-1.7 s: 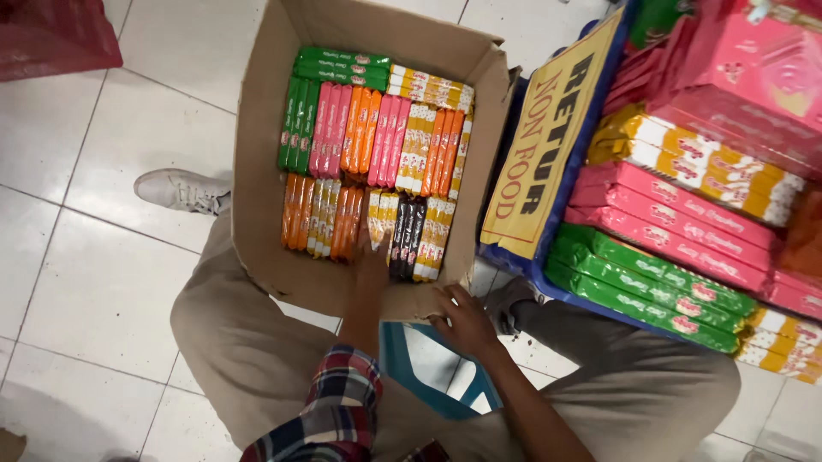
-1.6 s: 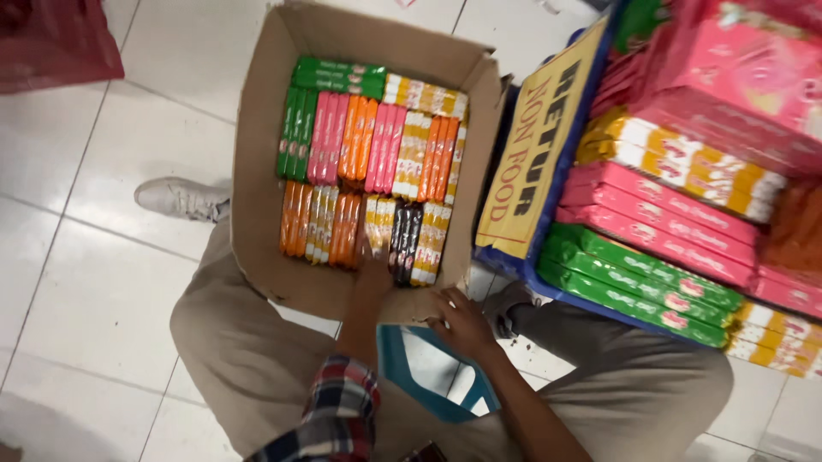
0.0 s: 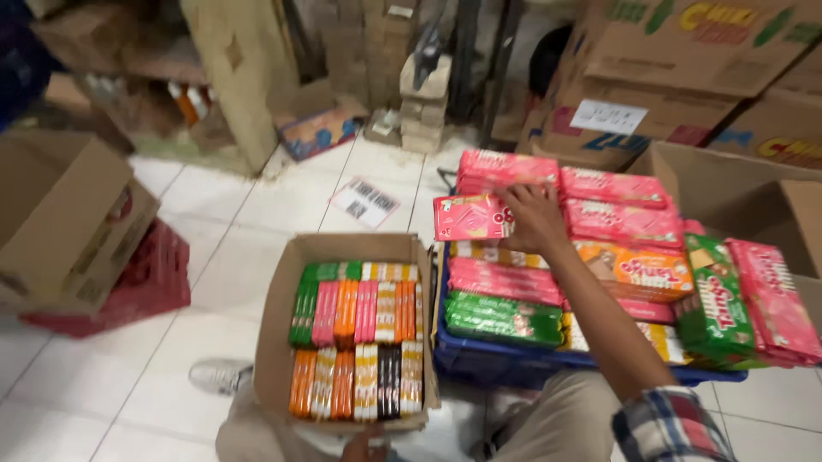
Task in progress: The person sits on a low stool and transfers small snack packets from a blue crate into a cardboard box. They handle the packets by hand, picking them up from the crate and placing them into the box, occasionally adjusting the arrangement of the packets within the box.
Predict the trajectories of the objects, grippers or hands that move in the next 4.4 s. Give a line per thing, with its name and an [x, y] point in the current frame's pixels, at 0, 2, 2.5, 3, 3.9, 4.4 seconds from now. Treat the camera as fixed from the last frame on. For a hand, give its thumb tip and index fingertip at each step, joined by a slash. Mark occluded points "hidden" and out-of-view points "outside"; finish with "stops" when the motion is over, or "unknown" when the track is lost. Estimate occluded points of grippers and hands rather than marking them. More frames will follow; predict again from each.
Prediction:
pink Tango wafer packet stack: [478, 217] [389, 358] stops
orange Tango wafer packet stack: [632, 271] [632, 271] [607, 264] [607, 267] [432, 358] [344, 329]
left hand: [394, 441]/[388, 415] [406, 460]/[402, 430] unknown
right hand: [504, 254]/[494, 198] [469, 407]/[464, 394] [619, 305]/[614, 244] [623, 302]/[612, 245] [452, 393]/[417, 333] [442, 458]/[440, 436]

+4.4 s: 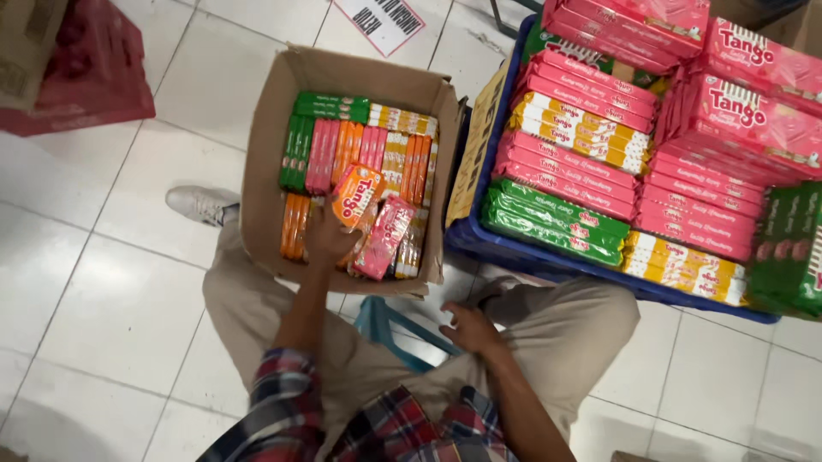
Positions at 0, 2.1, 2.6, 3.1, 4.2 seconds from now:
orange Tango wafer packet stack: [355, 198] [374, 180] stops
pink Tango wafer packet stack: hidden outside outside outside [379, 255]
right hand: [443, 338]/[442, 316] outside outside outside [424, 339]/[451, 284]

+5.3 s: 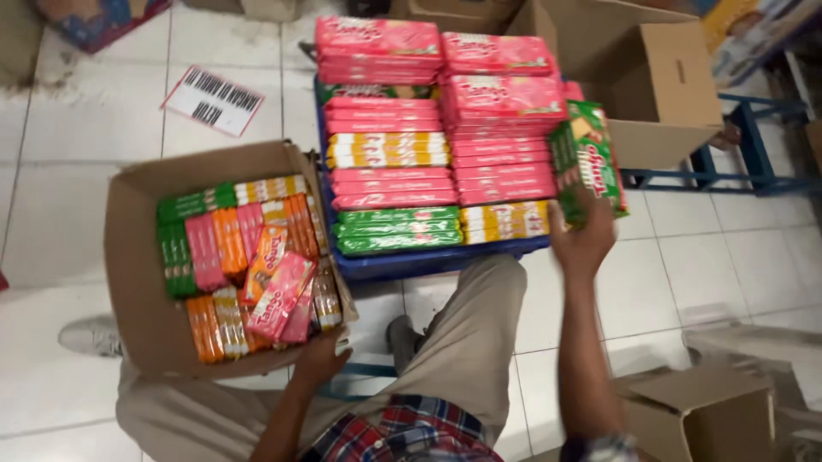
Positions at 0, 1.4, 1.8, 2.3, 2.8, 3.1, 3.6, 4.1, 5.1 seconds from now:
green Tango wafer packet stack: [588, 164] [366, 297] [248, 293] [217, 293] [229, 304] [224, 301] [227, 319] stops
pink Tango wafer packet stack: [503, 104] [503, 104] [503, 104] [503, 104] [503, 104] [503, 104] [503, 104] [490, 103] [316, 261]
left hand: [356, 350]/[351, 327] [346, 332]/[349, 274] [245, 334]/[218, 282] [238, 310]/[190, 299] [250, 305]/[237, 312] [249, 314]/[256, 300] [314, 355]/[308, 333] [324, 345]/[329, 331] [316, 311]/[283, 247]
right hand: [549, 208]/[575, 194] [371, 339]/[345, 268] [391, 351]/[386, 310] [400, 354]/[399, 327] [399, 352]/[398, 328] [389, 341]/[385, 324] [468, 160]/[477, 128] [500, 138]/[483, 75] [337, 290]/[267, 239]

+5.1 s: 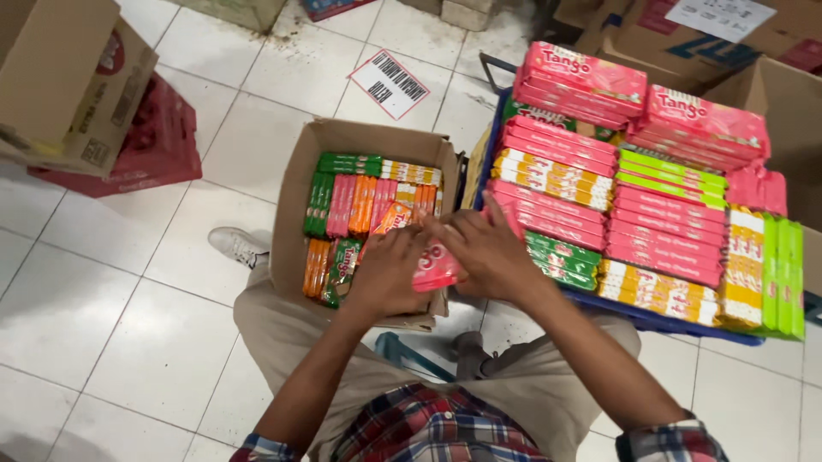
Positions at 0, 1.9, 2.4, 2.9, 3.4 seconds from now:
pink Tango wafer packet stack: [450, 257] [349, 207] stops
pink Tango wafer packet stack: [579, 85] [579, 85] [574, 79] [553, 78] [441, 237]
left hand: [435, 300]/[432, 234] [401, 299]/[396, 283] unknown
right hand: [463, 290]/[429, 224] [580, 167]/[592, 127] [580, 117]/[586, 31] [564, 123]/[576, 32] [466, 261]/[432, 198]

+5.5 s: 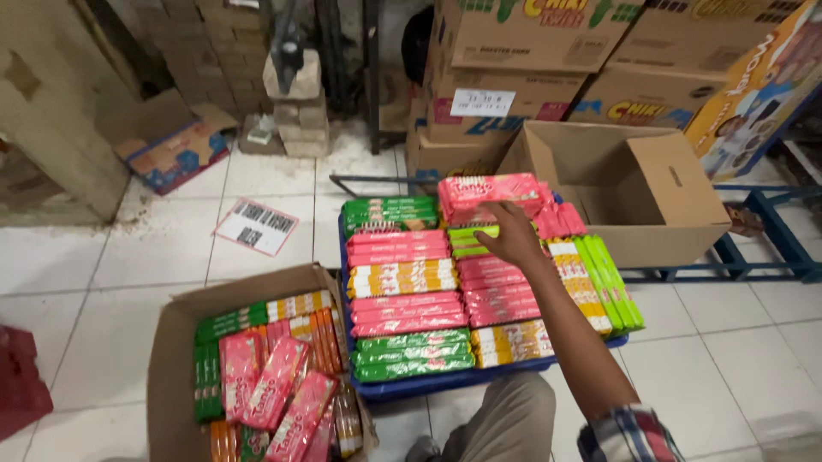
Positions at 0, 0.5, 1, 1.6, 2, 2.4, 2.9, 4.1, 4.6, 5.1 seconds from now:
pink Tango wafer packet stack: [301, 418] [301, 418] [301, 418] [301, 418] [301, 418] [301, 418] [301, 418] [301, 418] [306, 410] [313, 399]
pink Tango wafer packet stack: [491, 196] [481, 200] [480, 252] [375, 446] [283, 461] [208, 426] [224, 369] [235, 375] stops
right hand: [478, 242]/[479, 210] [501, 227]/[476, 178] [502, 289]/[487, 227] outside/[333, 421] outside/[380, 461] outside outside outside/[310, 460] outside/[291, 432] [313, 440]/[334, 386]

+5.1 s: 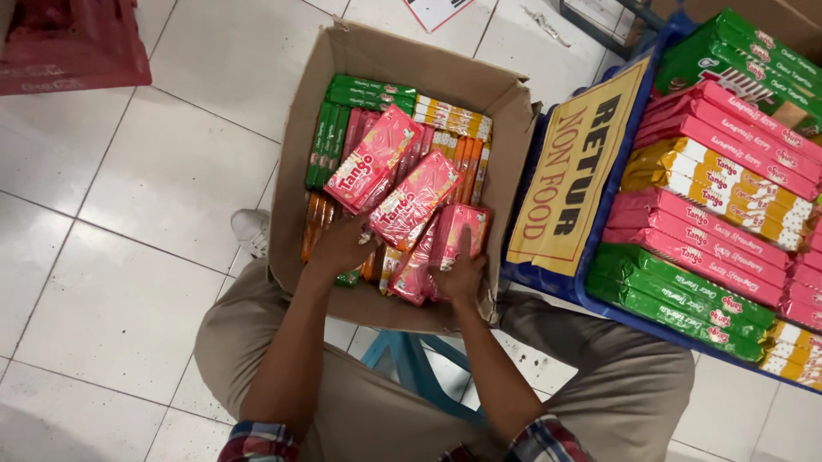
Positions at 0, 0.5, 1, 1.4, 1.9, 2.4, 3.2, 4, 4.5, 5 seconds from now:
pink Tango wafer packet stack: [459, 239] [457, 237] [467, 220] [484, 160] [467, 155] stops
pink Tango wafer packet stack: [415, 198] [415, 198] [415, 198] [415, 198] [415, 198] [422, 197] [459, 208] [495, 163] stops
pink Tango wafer packet stack: [374, 159] [374, 159] [374, 159] [374, 159] [374, 159] [374, 159] [374, 159] [379, 155] [387, 158] [422, 178]
left hand: [381, 248]/[373, 235] [383, 248]/[376, 235] [379, 249]/[383, 224] [387, 248]/[381, 228] [388, 245]/[379, 227] [384, 239]/[380, 223] [386, 243]/[379, 225] [371, 238]/[358, 221] [366, 232]/[354, 221] [371, 238]/[358, 225]
right hand: [429, 271]/[471, 231] [450, 251]/[480, 226] [448, 228]/[486, 199] [469, 177]/[491, 149] [434, 211]/[451, 198] [395, 214]/[425, 178] [437, 218]/[484, 194] [359, 179]/[371, 145] [359, 174]/[368, 161] [432, 205]/[431, 182]

